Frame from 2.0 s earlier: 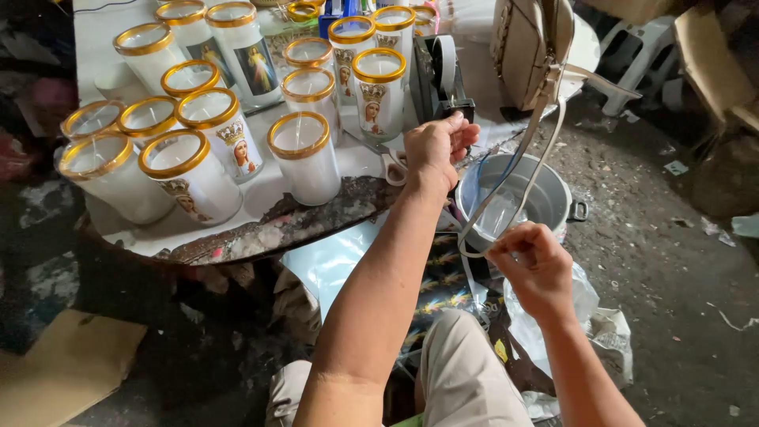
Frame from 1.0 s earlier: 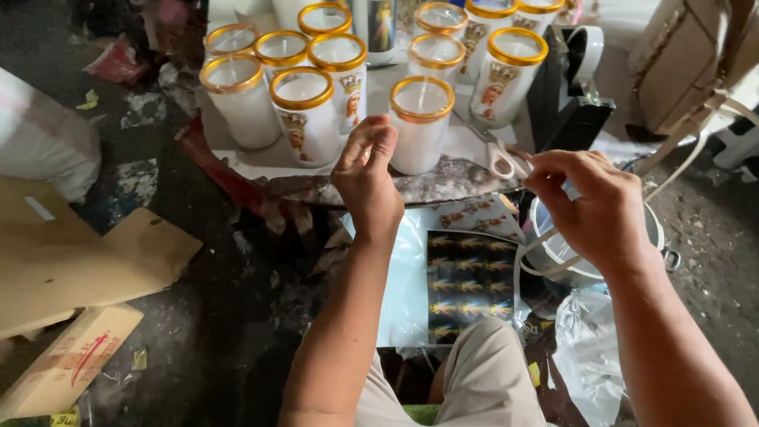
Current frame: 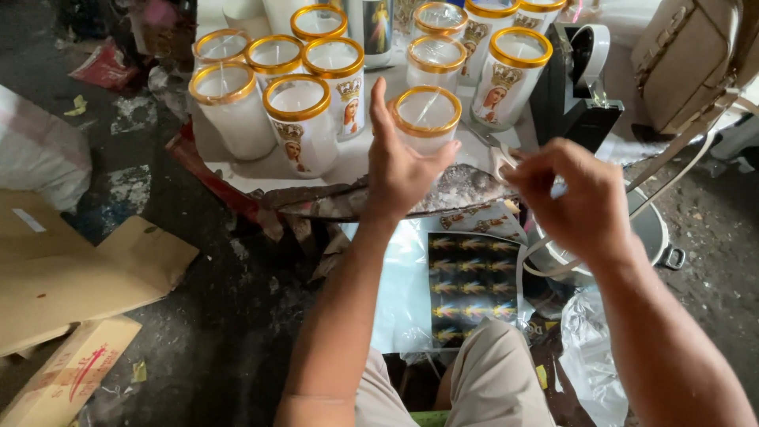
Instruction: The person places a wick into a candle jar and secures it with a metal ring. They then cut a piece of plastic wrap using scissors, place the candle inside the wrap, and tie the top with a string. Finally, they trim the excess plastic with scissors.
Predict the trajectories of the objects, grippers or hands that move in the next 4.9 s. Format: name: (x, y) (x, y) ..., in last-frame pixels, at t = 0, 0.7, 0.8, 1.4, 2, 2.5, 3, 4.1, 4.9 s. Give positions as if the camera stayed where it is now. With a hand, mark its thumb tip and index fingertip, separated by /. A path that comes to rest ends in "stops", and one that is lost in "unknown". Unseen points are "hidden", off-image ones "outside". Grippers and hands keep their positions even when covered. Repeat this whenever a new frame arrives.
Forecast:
gold-rimmed white candle jar with plastic-covered top: (425, 126) (425, 143) (427, 143) (419, 151) (409, 129) (412, 114) (409, 96) (433, 89) (428, 84)
left hand: (456, 143)/(378, 82) (467, 159)/(409, 91) (460, 163)/(413, 92) (432, 175)/(418, 87) (383, 140)/(366, 115) (407, 158)/(386, 117) (411, 167)/(393, 123) (423, 165)/(412, 136) (409, 162)/(407, 138)
right hand: (507, 174)/(521, 183) (455, 161)/(453, 143) (485, 173)/(479, 163) (446, 141)/(467, 114) (425, 170)/(438, 137) (424, 136)/(444, 100) (440, 106)/(451, 82) (436, 112)/(465, 81) (427, 119)/(460, 83)

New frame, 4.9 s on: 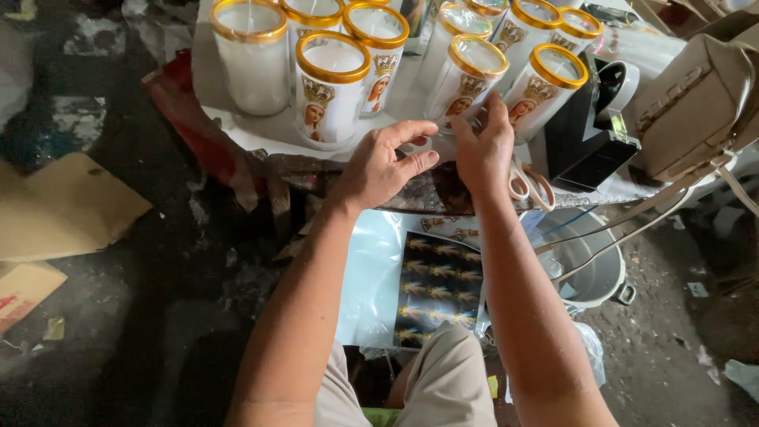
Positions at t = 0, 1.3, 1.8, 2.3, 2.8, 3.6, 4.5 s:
gold-rimmed white candle jar with plastic-covered top: (465, 81) (472, 89) (500, 93) stops
gold-rimmed white candle jar with Virgin Mary label: (541, 91) (541, 91) (562, 87) (545, 213) (507, 315) (465, 297) (515, 380)
left hand: (438, 156)/(437, 131) (471, 115)/(442, 76) (491, 122)/(473, 124) (521, 279)/(535, 163) (512, 332)/(518, 268) (478, 324)/(463, 262) (507, 372)/(519, 339)
right hand: (454, 116)/(493, 88) (531, 124)/(560, 98) (536, 95)/(618, 43) (548, 272)/(669, 186) (532, 393)/(613, 305) (469, 369)/(497, 290) (605, 397)/(601, 359)

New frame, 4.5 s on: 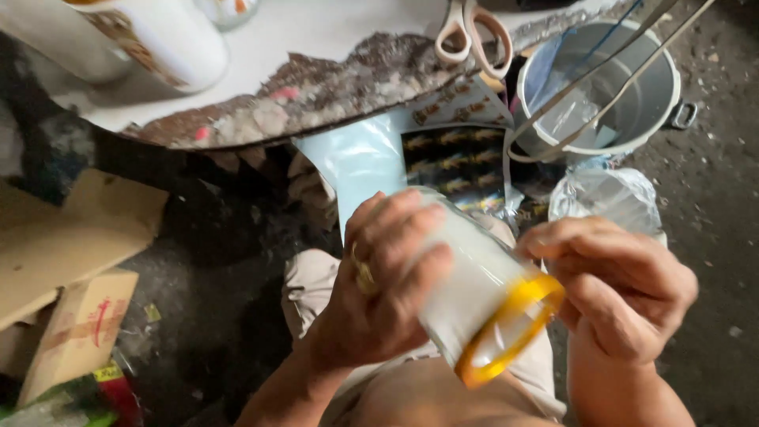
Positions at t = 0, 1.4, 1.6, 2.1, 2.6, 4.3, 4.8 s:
gold-rimmed white candle jar with Virgin Mary label: (472, 291) outside outside outside outside (325, 2) outside
left hand: (440, 294)/(441, 256) (376, 13)/outside (383, 12)/outside outside outside (335, 6)/outside outside
right hand: (582, 286)/(576, 240) (534, 347)/(517, 338) (563, 364)/(546, 355) (479, 254)/(467, 235) (437, 253)/(431, 241) (546, 110)/(561, 111) (601, 79)/(610, 84)

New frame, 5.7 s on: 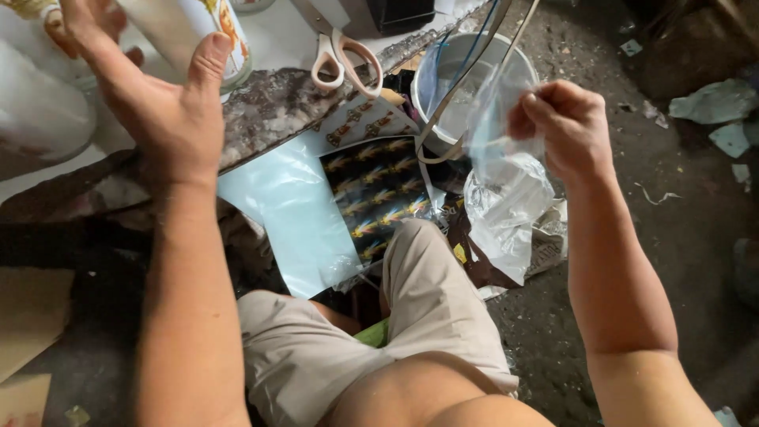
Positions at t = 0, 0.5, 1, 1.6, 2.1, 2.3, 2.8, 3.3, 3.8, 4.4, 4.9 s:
gold-rimmed white candle jar with Virgin Mary label: (190, 36) (214, 81) stops
white and pink handled scissors: (338, 47) (338, 47) (338, 47) (338, 47) (338, 47) (338, 47) (338, 47) (352, 55) (386, 248) (381, 252) (381, 255)
clear plastic wrap sheet: (504, 125) (432, 218) (398, 244) (346, 255) (360, 254) (357, 255) (313, 248) (238, 280) (240, 295) (253, 291) (243, 301)
left hand: (219, 36)/outside (379, 231)/(342, 182) (360, 227)/(368, 216) (337, 215)/(338, 206) (327, 211)/(328, 207) (327, 208)/(333, 214) (265, 207)/(271, 208) (180, 223)/(194, 225) (195, 203)/(205, 204) (215, 195)/(220, 201) (212, 201)/(219, 208)
right hand: (525, 102)/(519, 112) (440, 185)/(433, 202) (404, 220)/(409, 235) (374, 303)/(361, 201) (379, 193)/(377, 195) (378, 190)/(377, 195) (365, 138)/(365, 147) (368, 115)/(355, 54) (404, 283)/(378, 245) (410, 282)/(373, 248) (406, 285)/(372, 250)

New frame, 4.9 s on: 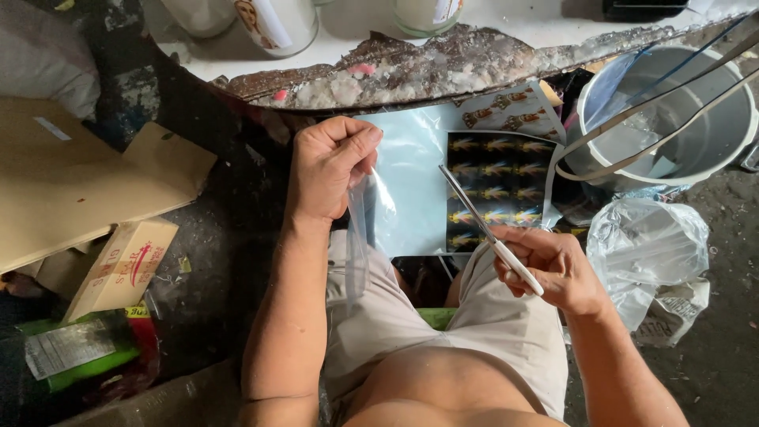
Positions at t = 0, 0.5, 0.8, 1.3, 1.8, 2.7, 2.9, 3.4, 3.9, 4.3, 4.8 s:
white and pink handled scissors: (495, 241) (487, 237) (485, 235) (478, 230) (477, 229) (499, 225) (500, 217) (495, 216) (498, 153) (451, 179) (517, 163)
clear plastic wrap sheet: (368, 225) (362, 231) (365, 236) (383, 235) (389, 235) (399, 241) (405, 238) (406, 238) (445, 233) (443, 225) (447, 199)
left hand: (380, 129)/(380, 137) (385, 137)/(387, 146) (392, 149)/(394, 158) (401, 161)/(410, 157) (408, 170)/(418, 164) (426, 185)/(438, 180) (428, 190)/(444, 188) (428, 190)/(442, 196) (434, 215)/(448, 188) (433, 213)/(439, 212) (415, 177)/(417, 180)
right hand: (513, 279)/(490, 232) (507, 277)/(486, 232) (505, 274)/(484, 228) (494, 270)/(476, 225) (491, 267)/(475, 223) (505, 264)/(494, 217) (518, 251)/(499, 212) (509, 246)/(493, 208) (476, 192)/(505, 130) (474, 196)/(488, 150) (483, 206)/(514, 159)

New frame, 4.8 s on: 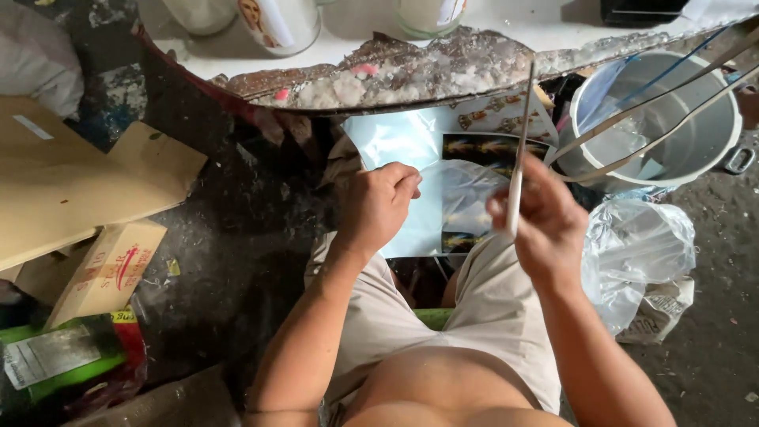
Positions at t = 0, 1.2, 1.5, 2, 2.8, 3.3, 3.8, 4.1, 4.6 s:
gold-rimmed white candle jar with Virgin Mary label: (429, 17) (429, 17) (429, 17) (429, 17) outside outside outside stops
white and pink handled scissors: (519, 166) (480, 235) (515, 219) outside hidden hidden outside outside hidden
clear plastic wrap sheet: (451, 202) (449, 200) (400, 199) (388, 221) (394, 236) (400, 231) (456, 240) (470, 256) (465, 209)
left hand: (418, 179)/(420, 182) (446, 208)/(435, 219) (394, 209)/(380, 226) (405, 249)/(409, 253) (417, 268)/(419, 269) (413, 264)/(412, 263) (454, 261)/(458, 261) (468, 251)/(463, 251) (434, 234)/(448, 233)
right hand: (487, 209)/(518, 162) (515, 241)/(461, 238) (514, 245)/(513, 209) (539, 15)/(574, 0) outside outside (468, 248)/(466, 252) (485, 241)/(488, 245) (487, 230)/(493, 217)

